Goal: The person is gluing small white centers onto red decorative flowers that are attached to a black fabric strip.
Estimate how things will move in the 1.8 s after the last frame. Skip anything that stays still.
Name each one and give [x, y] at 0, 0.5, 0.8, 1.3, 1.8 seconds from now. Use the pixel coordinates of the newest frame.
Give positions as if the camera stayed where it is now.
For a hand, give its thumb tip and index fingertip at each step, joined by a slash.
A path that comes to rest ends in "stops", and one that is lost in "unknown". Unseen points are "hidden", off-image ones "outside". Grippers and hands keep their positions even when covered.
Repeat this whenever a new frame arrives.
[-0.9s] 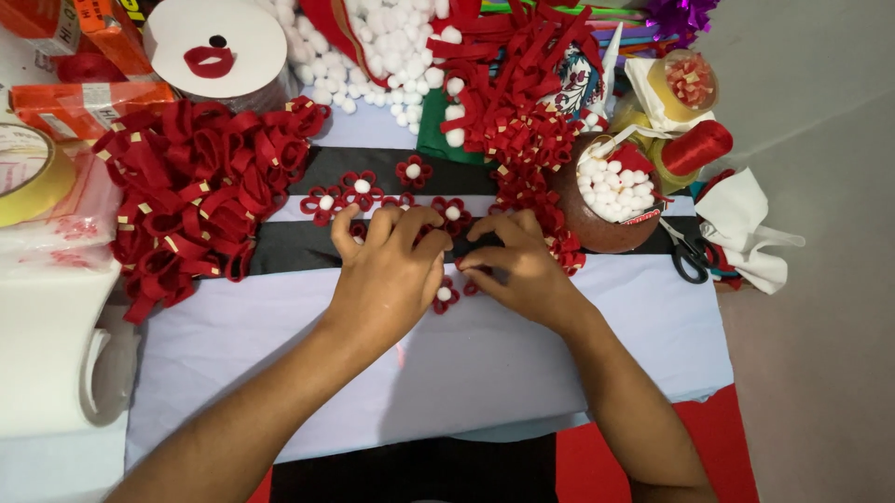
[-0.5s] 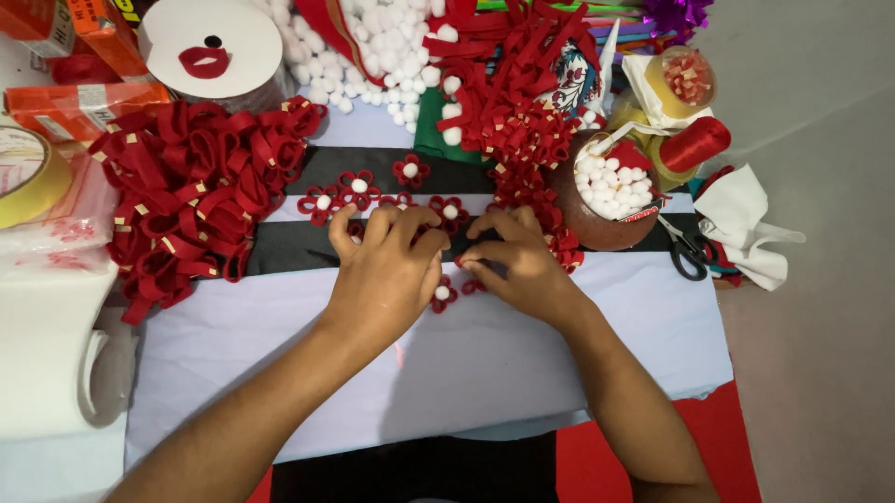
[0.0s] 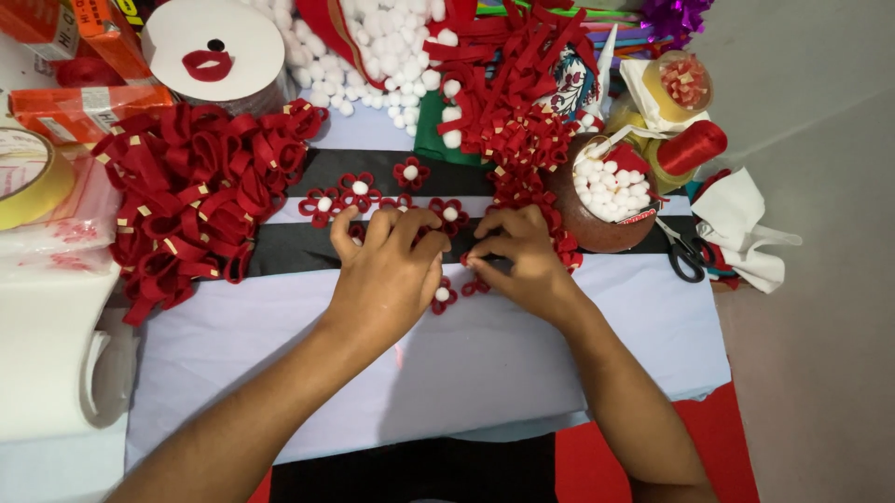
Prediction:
right hand: [469, 260]/[473, 260] [471, 258]/[479, 264] [486, 252]/[476, 250] [492, 241]/[482, 248] [484, 249]/[482, 253]

